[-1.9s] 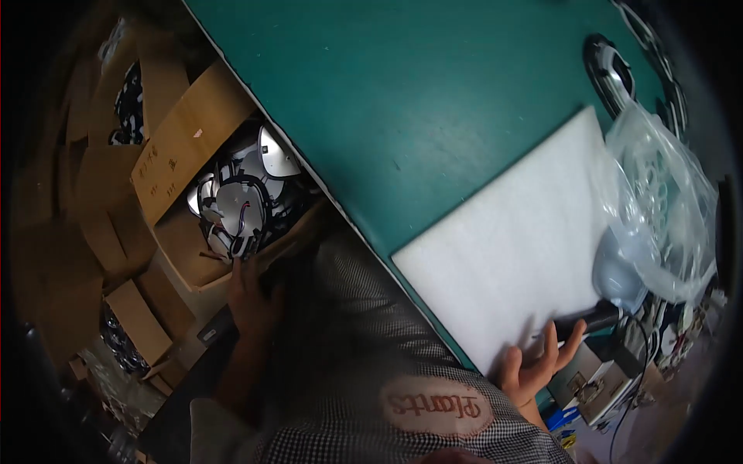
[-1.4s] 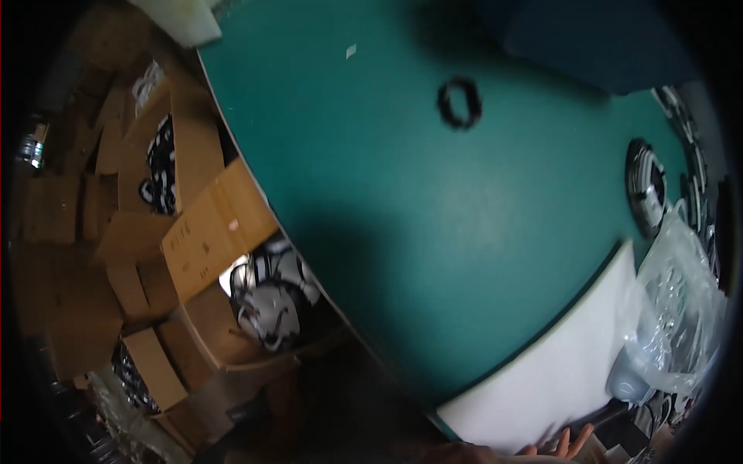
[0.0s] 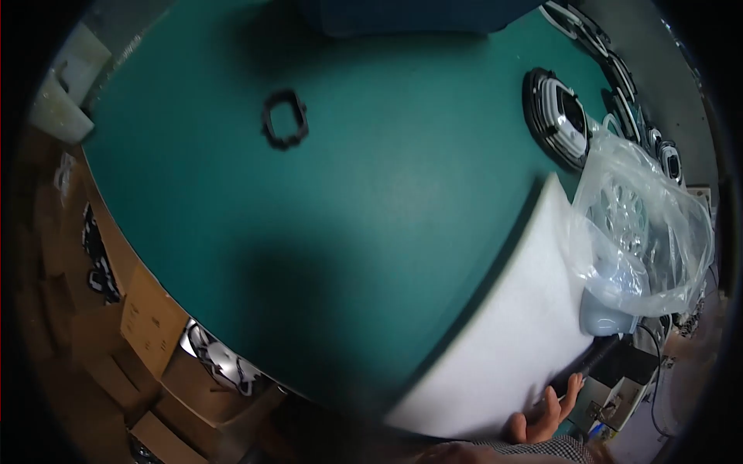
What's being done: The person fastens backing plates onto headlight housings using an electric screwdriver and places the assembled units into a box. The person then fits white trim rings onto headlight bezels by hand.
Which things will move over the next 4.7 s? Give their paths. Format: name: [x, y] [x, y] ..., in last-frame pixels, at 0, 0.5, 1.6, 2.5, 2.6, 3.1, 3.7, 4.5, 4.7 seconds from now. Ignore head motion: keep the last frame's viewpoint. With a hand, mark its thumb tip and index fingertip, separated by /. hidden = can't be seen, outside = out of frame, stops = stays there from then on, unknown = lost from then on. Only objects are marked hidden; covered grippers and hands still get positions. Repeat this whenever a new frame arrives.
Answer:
left hand: [295, 422]/[273, 409] [298, 426]/[277, 411] [298, 414]/[271, 402] [269, 398]/[270, 399] [270, 394]/[270, 395] [260, 377]/[255, 376] [213, 424]/[210, 422] [260, 322]/[262, 318] [258, 322]/[261, 317]
right hand: [523, 415]/[555, 389] [525, 403]/[549, 377] [524, 388]/[555, 362] [534, 381]/[573, 360] [535, 383]/[573, 363] [509, 397]/[534, 377] [494, 409]/[510, 390] [482, 422]/[499, 400] [481, 413]/[499, 391]

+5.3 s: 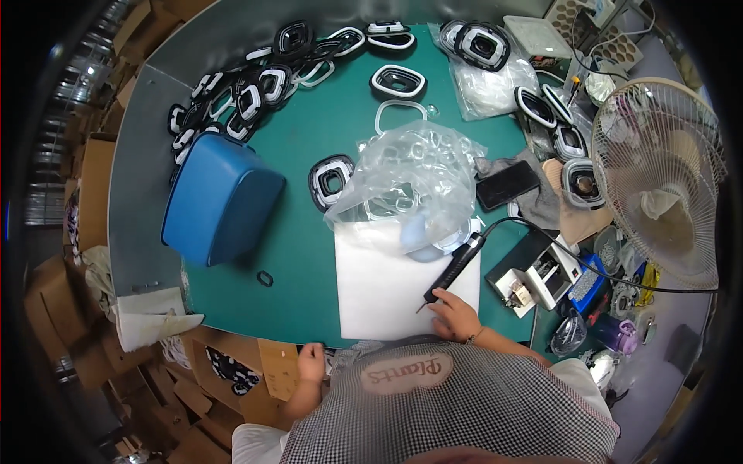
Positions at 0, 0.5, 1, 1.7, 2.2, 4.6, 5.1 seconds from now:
black headlight bezel with white insert: [248, 101] [248, 101] [248, 101] [248, 101] [248, 101] [243, 137] [292, 189]
white trim ring: [315, 72] [315, 72] [315, 72] [315, 72] [315, 72] [315, 72] [259, 67]
black headlight bezel: [273, 85] [273, 85] [273, 85] [273, 85] [273, 85] [229, 113] [251, 144]
black and silver headlight bezel: [339, 44] [339, 44] [319, 56] [344, 151] [349, 163] [349, 163] hidden
left hand: [320, 346]/[322, 348] [309, 263]/[296, 252] [313, 271]/[298, 256] [314, 270]/[299, 254] [315, 272]/[300, 257] [328, 274]/[313, 261] [322, 276]/[306, 260]
right hand: [436, 321]/[431, 307] [436, 136]/[437, 116] [336, 75]/[315, 44] [342, 102]/[336, 90] [357, 65]/[358, 45] [238, 125]/[250, 108] [266, 79]/[271, 67]

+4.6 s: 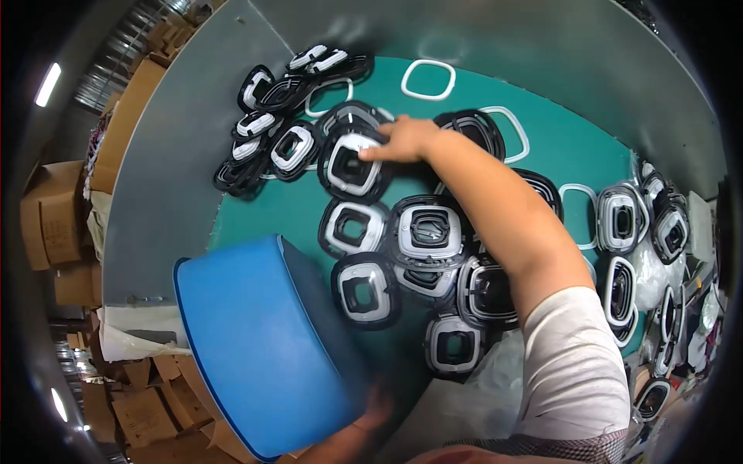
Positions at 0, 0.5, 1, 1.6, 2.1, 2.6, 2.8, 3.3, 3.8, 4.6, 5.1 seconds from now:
black headlight bezel with white insert: [354, 164] [399, 283] [399, 283] [399, 283] [399, 283] [399, 283] [409, 276] [454, 352] [517, 422] [528, 422] [541, 427]
black headlight bezel with white insert: [427, 230] [427, 230] [427, 230] [436, 316] [442, 341] [434, 349] stops
white trim ring: hidden [438, 234] [438, 234] [438, 234] [438, 234] [438, 234] [438, 234] [438, 234] [438, 234] [432, 250] [487, 367]
white trim ring: [428, 80] [429, 79] [407, 135] [430, 190] stops
black headlight bezel: [352, 123] [371, 196] stops
black headlight bezel: [534, 200] [534, 200] [558, 192] stops
left hand: [393, 397]/[382, 374] [384, 394]/[374, 372] [385, 395]/[374, 374] [386, 386]/[377, 365] [389, 380]/[379, 361] [430, 394]/[414, 373] [433, 341]/[410, 300] [411, 399]/[448, 394] [440, 317]/[428, 290] [448, 286]/[432, 256] [468, 365]/[464, 347]
right hand: [364, 156]/[385, 130] [437, 108]/[446, 91] [426, 163]/[429, 145] [459, 303]/[452, 284] [485, 354]/[486, 332] [524, 452]/[526, 439] outside/[520, 454] [520, 463]/[532, 438] [546, 456]/[541, 435] [574, 455]/[560, 436] outside/[570, 447]

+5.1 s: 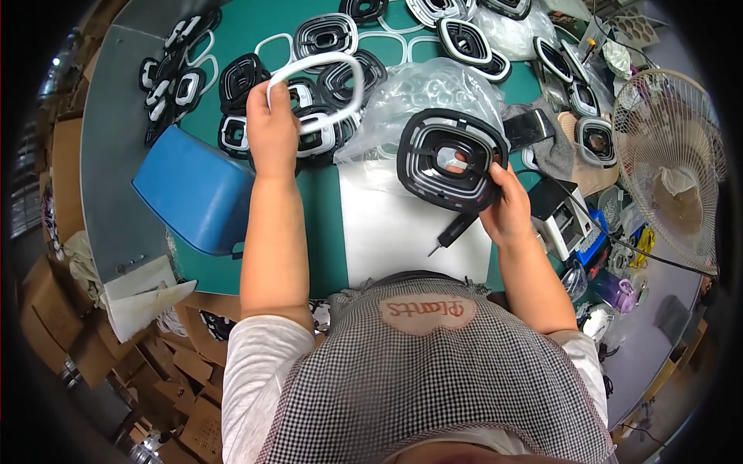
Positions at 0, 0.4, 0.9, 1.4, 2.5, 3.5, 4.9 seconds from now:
black headlight bezel with white insert: [452, 160] [424, 176] [436, 214] [438, 193] [429, 187] [425, 226] [483, 40]
white trim ring: [316, 93] [402, 195] [400, 241] [398, 232] [422, 186] [424, 224] [485, 40]
left hand: [285, 85]/[288, 87] [359, 166]/[363, 157] [397, 218]/[394, 206] [352, 237]/[371, 235] [403, 257]/[417, 252] [391, 230]/[387, 212] [359, 187]/[365, 183]
right hand: [493, 163]/[474, 145] [477, 182]/[454, 151] [507, 207]/[464, 179] [506, 231]/[486, 187] [501, 226]/[478, 191] [470, 238]/[449, 220] [525, 53]/[544, 56]

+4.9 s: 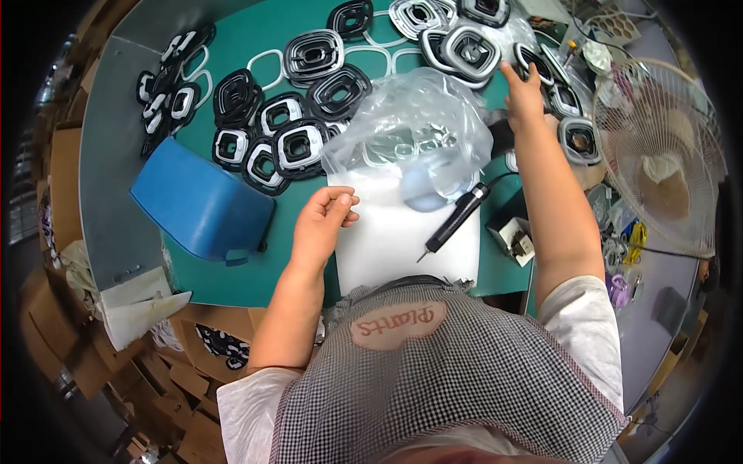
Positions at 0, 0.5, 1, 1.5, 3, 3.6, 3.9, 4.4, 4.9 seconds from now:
black headlight bezel: [339, 93] [336, 94] [385, 80] [463, 85] [425, 243] [422, 243] [434, 242] [439, 234] [426, 251]
white trim ring: [366, 64] [366, 64] [366, 64] [355, 66] [394, 248] [406, 272] [397, 285] [366, 260] [396, 283]
left hand: [346, 196]/[352, 192] [341, 146]/[340, 143] [319, 77]/[322, 76] [347, 81]/[345, 76] [376, 226]/[371, 206] [378, 255]/[379, 248] [373, 266]/[365, 245] [330, 240]/[327, 231] [377, 249]/[382, 237]
right hand: [502, 61]/[523, 62] [349, 84]/[364, 71] [413, 85]/[418, 73] [502, 91]/[488, 87] [488, 213]/[445, 207] [484, 236]/[455, 194] [487, 226]/[462, 196] [490, 231]/[471, 195] [475, 249]/[474, 185]

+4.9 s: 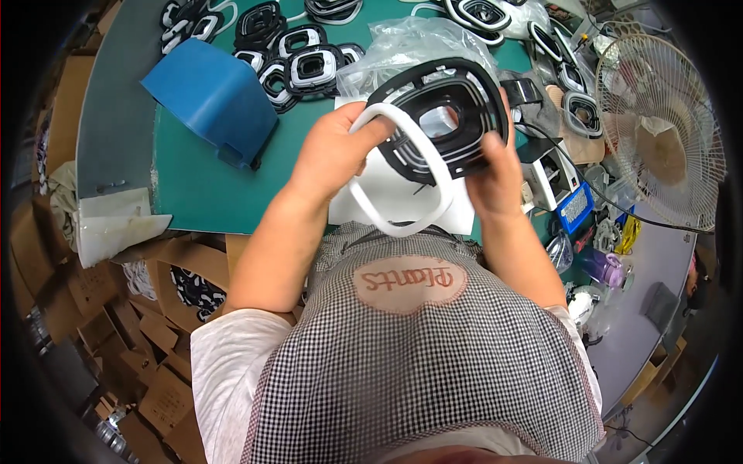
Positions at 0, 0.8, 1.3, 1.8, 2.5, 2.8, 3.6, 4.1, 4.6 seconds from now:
black headlight bezel: [438, 121] [421, 125] [423, 126] [434, 138] [436, 140] [423, 120] [505, 2] [480, 10] [480, 10]
black headlight bezel with white insert: [315, 68] [315, 68] [315, 68] [315, 68] [315, 68] [315, 68] [315, 68] [311, 67] [381, 56]
white trim ring: [399, 169] [420, 140] [419, 140] [429, 142] [435, 142] [423, 119] [505, 2] [480, 10] [480, 10]
left hand: [386, 120]/[391, 119] [372, 87]/[373, 97] [368, 91]/[369, 103] [388, 106]/[371, 94] [399, 152]/[402, 152] [386, 135]/[390, 134] [346, 91]/[349, 89] [325, 92]/[309, 70] [335, 35]/[374, 41]
right hand: [486, 131]/[485, 91] [506, 111]/[437, 100] [505, 123]/[445, 106] [473, 132]/[450, 115] [487, 110]/[455, 105] [474, 116]/[452, 106] [511, 19]/[528, 28] [459, 20]/[456, 17] [399, 42]/[391, 47]

